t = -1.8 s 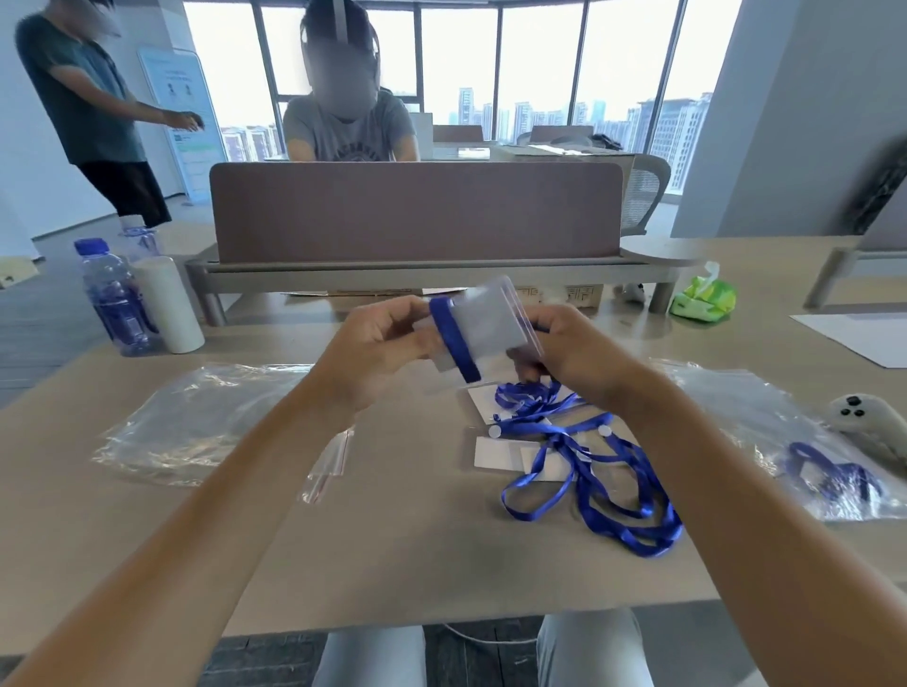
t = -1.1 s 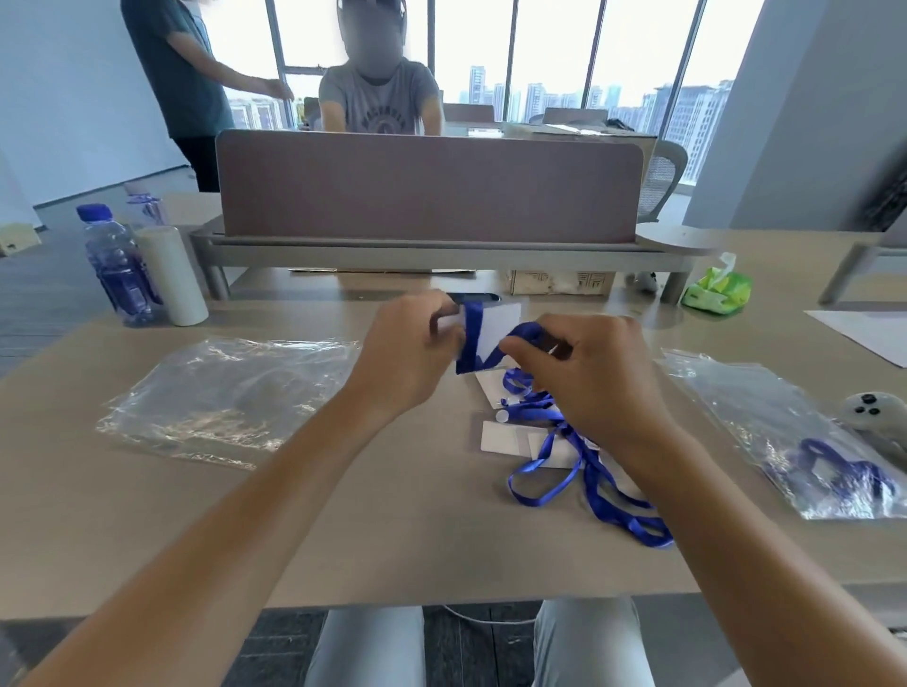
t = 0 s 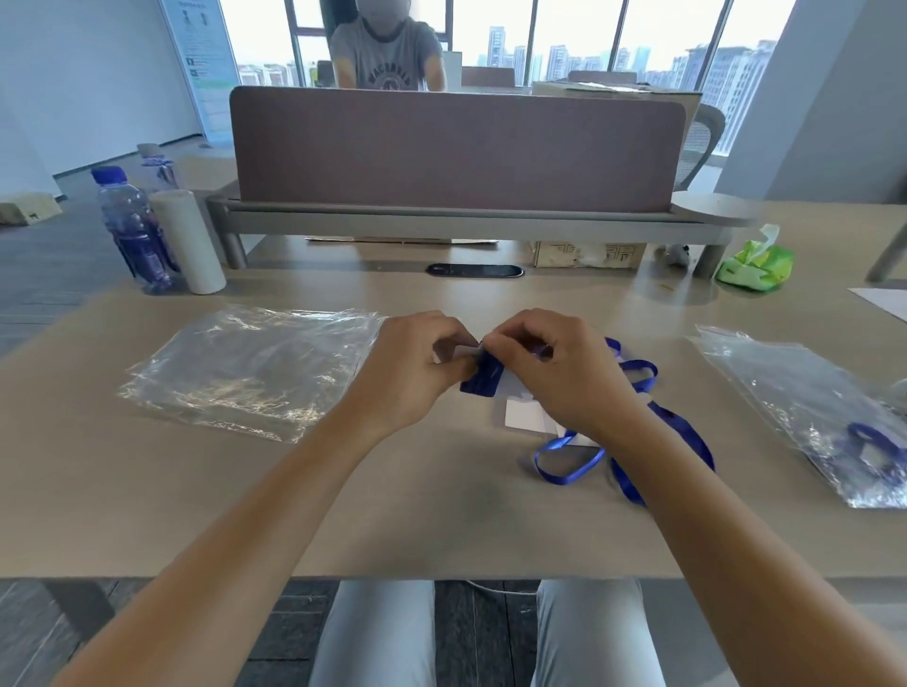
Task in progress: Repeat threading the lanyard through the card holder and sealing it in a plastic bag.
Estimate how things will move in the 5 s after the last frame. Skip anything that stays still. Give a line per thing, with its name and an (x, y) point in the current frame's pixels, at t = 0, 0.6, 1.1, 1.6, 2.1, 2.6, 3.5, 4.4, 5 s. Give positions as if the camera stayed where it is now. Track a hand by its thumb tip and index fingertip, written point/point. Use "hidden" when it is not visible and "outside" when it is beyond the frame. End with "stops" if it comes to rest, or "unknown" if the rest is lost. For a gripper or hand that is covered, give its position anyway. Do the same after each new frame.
card holder with blue lanyard: (490, 374) (409, 392) (415, 372) (424, 377) (419, 380) (419, 382) (367, 414) (433, 402) (516, 327)
clear zip bag: (255, 367) (255, 367) (255, 367) (248, 355) (259, 357) (289, 371) (260, 393) (369, 395) (491, 217)
left hand: (474, 358)/(474, 351) (395, 369)/(392, 372) (363, 362)/(341, 327) (345, 359)/(345, 367) (350, 372)/(356, 372) (385, 387)/(394, 388) (379, 347)/(384, 327) (386, 259)/(397, 265) (485, 129)/(496, 133)
right hand: (493, 337)/(491, 352) (404, 365)/(406, 373) (409, 342)/(415, 349) (427, 341)/(426, 353) (431, 343)/(430, 365) (430, 347)/(432, 371) (401, 446)/(409, 448) (534, 326)/(539, 316) (658, 131)/(655, 124)

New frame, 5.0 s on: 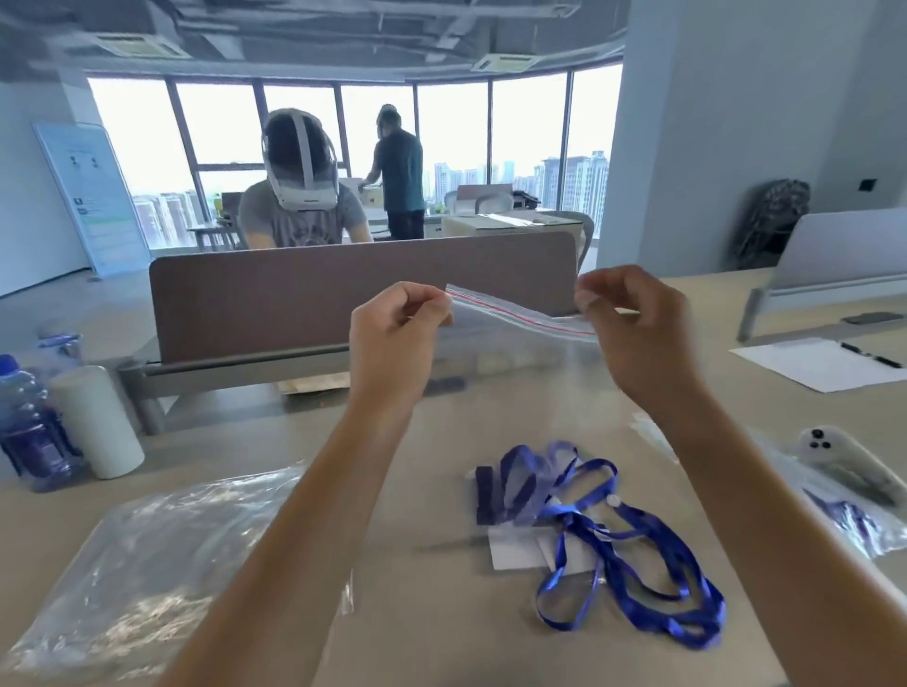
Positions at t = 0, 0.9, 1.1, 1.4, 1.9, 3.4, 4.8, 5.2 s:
card holder with blue lanyard: (507, 490) (566, 546) (570, 567) (584, 581) (597, 586) (599, 543) outside (819, 519)
clear zip bag: (482, 418) (546, 477) (553, 491) (575, 501) (585, 506) (583, 439) (839, 440) (734, 477)
left hand: (437, 302)/(447, 305) (511, 351)/(519, 353) (518, 356)/(521, 357) (530, 369)/(531, 377) (542, 374)/(540, 381) (483, 305)/(493, 306) (734, 347)/(744, 349) (643, 393)/(644, 394)
right hand: (583, 293)/(580, 287) (532, 361)/(535, 363) (541, 367)/(546, 369) (553, 382)/(560, 381) (574, 394)/(576, 395) (661, 353)/(661, 354) outside (754, 391)/(750, 388)

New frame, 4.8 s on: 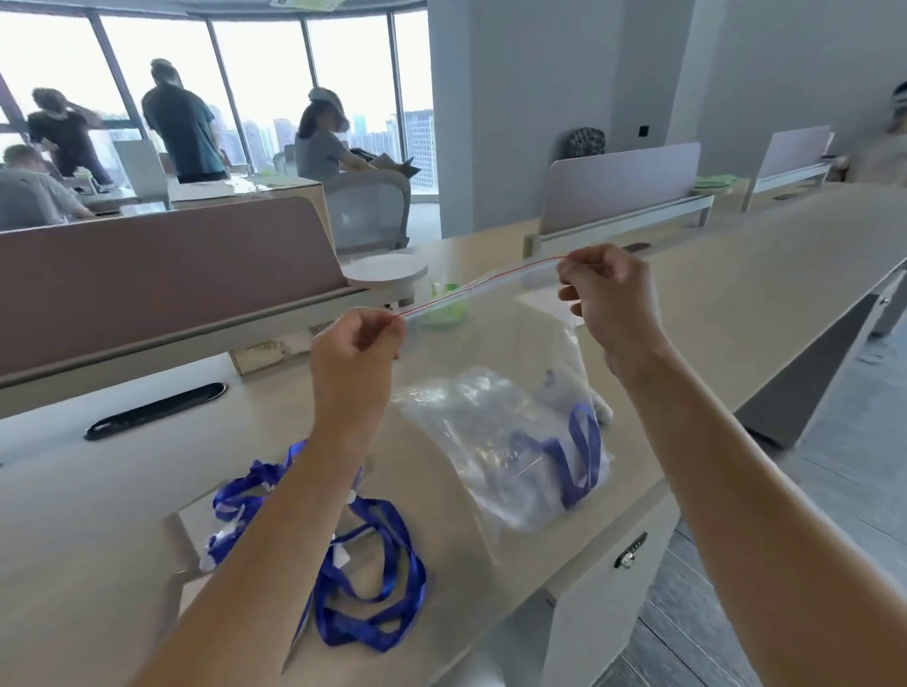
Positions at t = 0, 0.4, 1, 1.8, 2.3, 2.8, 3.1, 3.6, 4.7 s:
card holder with blue lanyard: (575, 456) (540, 455) (546, 430) stops
clear zip bag: (503, 397) (481, 427) (483, 438) stops
card holder with blue lanyard: (254, 577) (254, 577) (254, 577) (255, 572) (270, 538) (193, 527) (217, 509) (294, 474) (266, 463)
left hand: (397, 321)/(402, 322) (388, 369)/(391, 369) (335, 433)/(331, 425) (244, 608)/(236, 561) (216, 578)/(209, 586) (118, 573)/(135, 556) (138, 547)/(154, 527) (233, 484)/(252, 469) (208, 464)/(216, 449)
right hand: (565, 269)/(562, 267) (494, 344)/(492, 342) (392, 419)/(397, 405) (302, 563)/(297, 547) (329, 529)/(316, 528) (334, 539)/(317, 544) (336, 520)/(327, 514) (336, 503)/(343, 510) (211, 434)/(221, 456)

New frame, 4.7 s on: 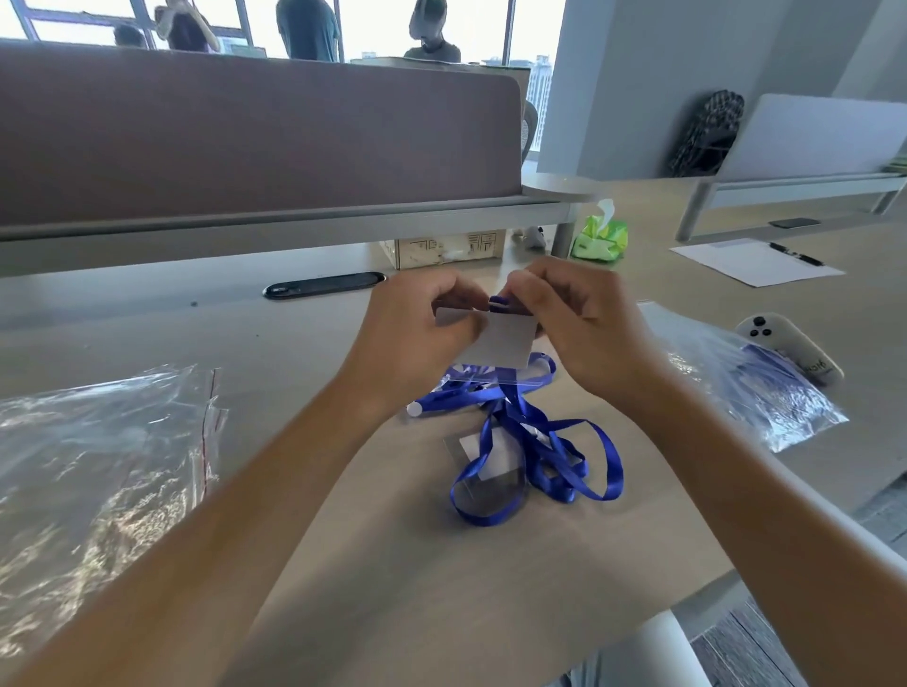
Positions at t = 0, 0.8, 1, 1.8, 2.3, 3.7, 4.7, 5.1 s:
card holder with blue lanyard: (493, 340) (495, 348) (496, 347) (497, 348) (441, 277) (489, 308) (454, 284) (468, 311)
left hand: (477, 316)/(486, 302) (508, 321)/(500, 309) (505, 319)/(506, 310) (502, 318)/(507, 303) (434, 251)/(442, 249) (469, 288)/(473, 277) (428, 272)/(425, 277) (444, 298)/(451, 294)
right hand: (515, 275)/(506, 307) (508, 318)/(501, 309) (507, 315)/(503, 305) (508, 315)/(501, 304) (512, 329)/(492, 308) (502, 281)/(494, 293) (503, 297)/(475, 287) (500, 289)/(481, 287)

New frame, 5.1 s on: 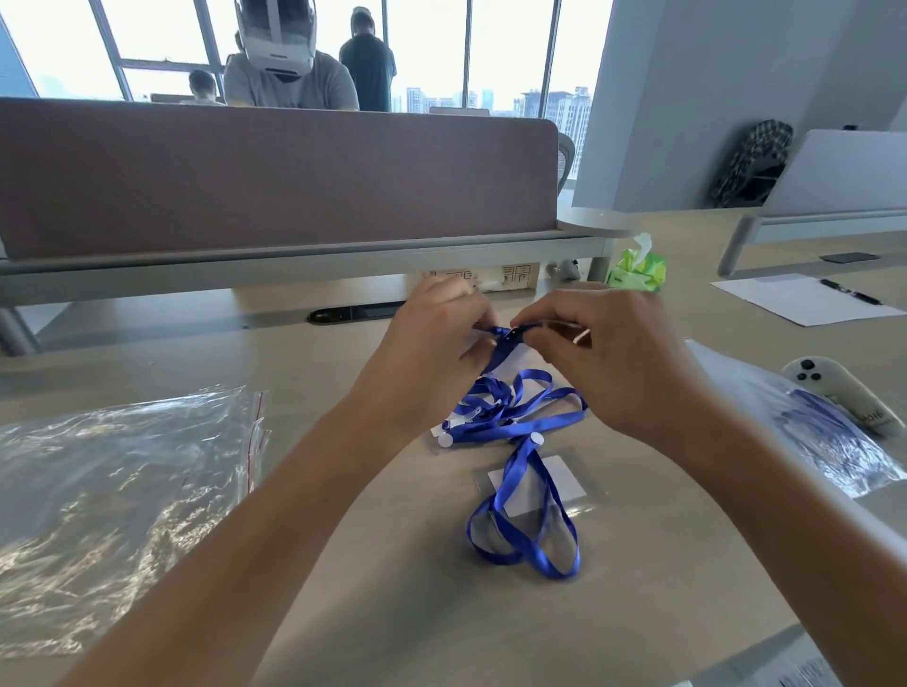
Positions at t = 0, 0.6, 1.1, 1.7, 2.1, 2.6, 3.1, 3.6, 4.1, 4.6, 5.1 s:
card holder with blue lanyard: (502, 350) (513, 364) (511, 361) (474, 391) (340, 446) (303, 414) (322, 434) (310, 458) (283, 488) (227, 532) (227, 532)
clear zip bag: (113, 503) (113, 503) (113, 503) (113, 503) (113, 503) (113, 503) outside outside outside outside outside
left hand: (478, 336)/(486, 333) (501, 349)/(507, 338) (504, 344)/(498, 331) (473, 371)/(460, 356) (277, 440)/(274, 426) (225, 473)/(180, 463) (224, 468)/(214, 482) (221, 478)/(236, 485) (239, 507)/(255, 502) (225, 503)/(244, 505) (230, 420)/(249, 390)
right hand: (533, 331)/(515, 328) (528, 328)/(526, 321) (544, 324)/(512, 349) (480, 370)/(477, 367) (329, 442)/(328, 431) (302, 386)/(310, 390) (327, 408)/(331, 413) (307, 425)/(314, 435) (286, 472)/(276, 490) (310, 467)/(288, 479) (260, 591)/(267, 593)

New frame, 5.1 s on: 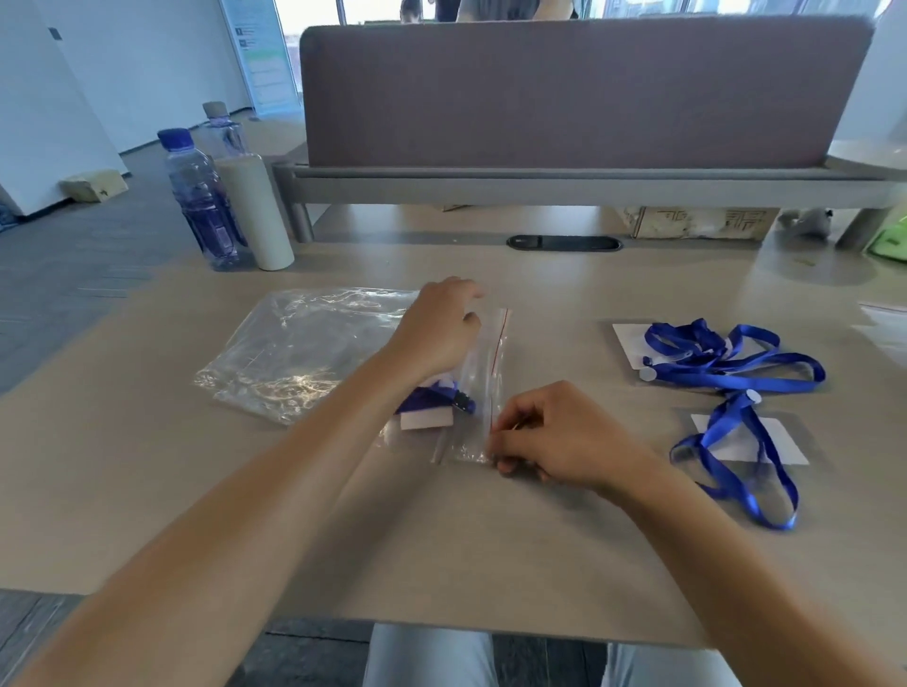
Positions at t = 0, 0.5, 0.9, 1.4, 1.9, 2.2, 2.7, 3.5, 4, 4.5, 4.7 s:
card holder with blue lanyard: (429, 404) (514, 398) (601, 369) (669, 368) (700, 438) (711, 422) (716, 436) (728, 409) (713, 369) (700, 371) (706, 364)
clear zip bag: (347, 365) (456, 401) (591, 340) outside outside outside outside outside outside outside outside
left hand: (469, 313)/(482, 292) (496, 263)/(503, 266) (562, 139)/(574, 149) outside/(784, 15) (846, 7)/(861, 7) (862, 21)/(880, 27) (849, 53)/(865, 60) (811, 21)/(817, 34) (736, 61)/(742, 61) (724, 40)/(736, 35) (729, 40)/(756, 24)
right hand: (492, 445)/(496, 449) (608, 360)/(604, 360) (776, 214)/(790, 201) outside (891, 23)/outside (886, 30)/(895, 51) (893, 88)/(893, 100) (898, 93)/outside (891, 127)/(904, 140) outside outside

